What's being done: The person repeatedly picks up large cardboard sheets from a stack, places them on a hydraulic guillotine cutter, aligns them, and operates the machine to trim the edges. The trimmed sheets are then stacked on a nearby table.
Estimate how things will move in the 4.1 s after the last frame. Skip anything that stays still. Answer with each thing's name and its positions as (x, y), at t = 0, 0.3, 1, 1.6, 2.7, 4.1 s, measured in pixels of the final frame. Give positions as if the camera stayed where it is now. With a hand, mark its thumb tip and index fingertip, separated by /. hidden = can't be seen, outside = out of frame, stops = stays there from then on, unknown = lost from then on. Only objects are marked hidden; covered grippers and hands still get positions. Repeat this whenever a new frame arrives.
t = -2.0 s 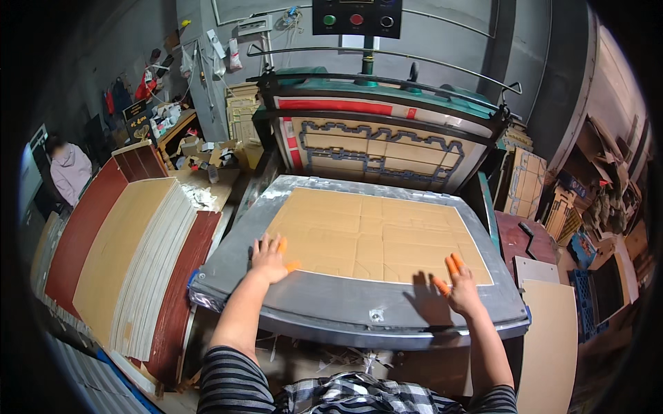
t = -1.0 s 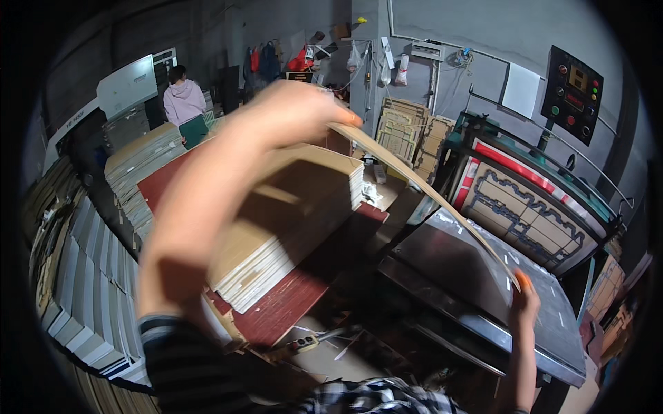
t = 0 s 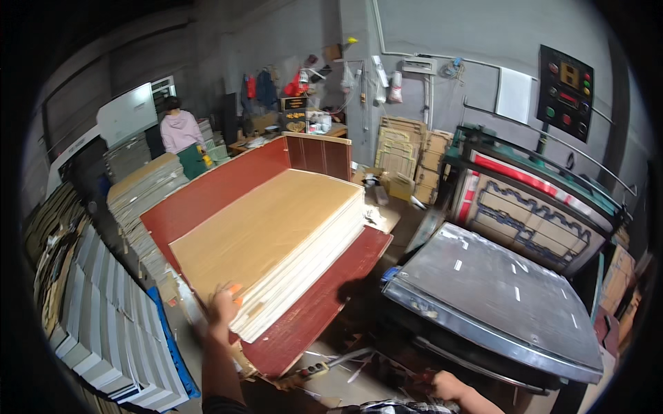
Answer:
large brown cardboard sheet: hidden hidden hidden (599, 280) (531, 279) (523, 272)
left hand: (243, 299)/(239, 287) (322, 259)/(321, 240) (537, 297)/(545, 283) (553, 283)/(569, 257) (460, 297)/(445, 280) (500, 323)/(493, 301)
right hand: (418, 390)/(417, 381) (552, 402)/(563, 398) unknown

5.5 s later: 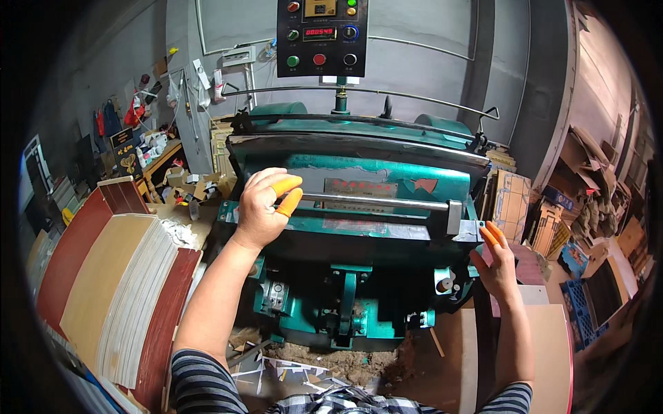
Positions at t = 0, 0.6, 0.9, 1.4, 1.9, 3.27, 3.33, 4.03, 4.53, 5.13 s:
large brown cardboard sheet: hidden hidden (351, 246) (336, 312) (239, 281) (102, 276) stops
large brown cardboard sheet: (545, 357) (545, 357) (545, 357) (545, 357) (545, 357) (545, 357) (545, 357) (576, 357) (474, 281) (313, 293)
left hand: (298, 192)/(297, 180) (305, 171)/(298, 144) (286, 239)/(277, 212) (259, 363)/(259, 326) (125, 235)/(143, 227) (108, 318)/(97, 303) (119, 302)/(109, 285) (308, 282)/(314, 258) (255, 287)/(246, 256) (277, 309)/(276, 290)
right hand: (477, 255)/(481, 229) (475, 254)/(482, 228) (444, 276)/(455, 249) (426, 368)/(433, 339) (376, 349)/(357, 328) (463, 369)/(480, 360) (485, 370)/(511, 360) (571, 377)/(570, 377) (533, 347)/(539, 327) (370, 341)/(385, 318)

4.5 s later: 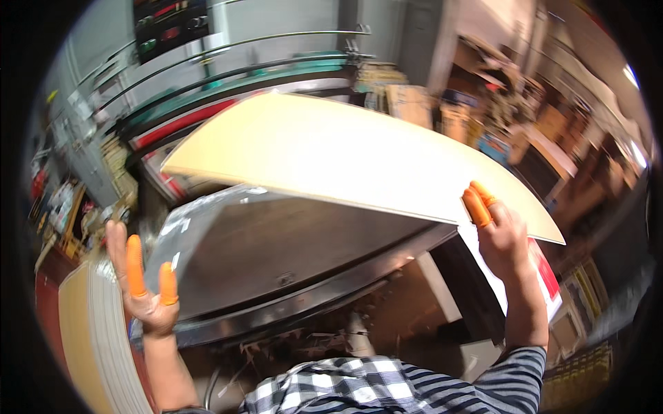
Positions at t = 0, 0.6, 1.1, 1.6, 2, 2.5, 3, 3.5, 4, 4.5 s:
large brown cardboard sheet: (357, 160) (232, 243) (231, 222) (247, 210) (253, 205) (253, 201) (229, 211) (214, 217) hidden hidden
left hand: (166, 260)/(143, 230) (217, 287)/(209, 270) (207, 268)/(195, 259) (243, 281)/(230, 259) (254, 282)/(236, 264) (261, 282)/(244, 260) (269, 280)/(251, 259) (273, 276)/(253, 257) (202, 141)/(186, 128) (166, 188)/(159, 178)
right hand: (472, 219)/(467, 196) (310, 277)/(315, 249) (272, 266)/(285, 240) (270, 265)/(280, 245) (293, 242)/(305, 220) (295, 244)/(304, 221) (219, 51)/(215, 22) (217, 34)/(213, 12) (330, 110)/(317, 60) (406, 231)/(413, 214)

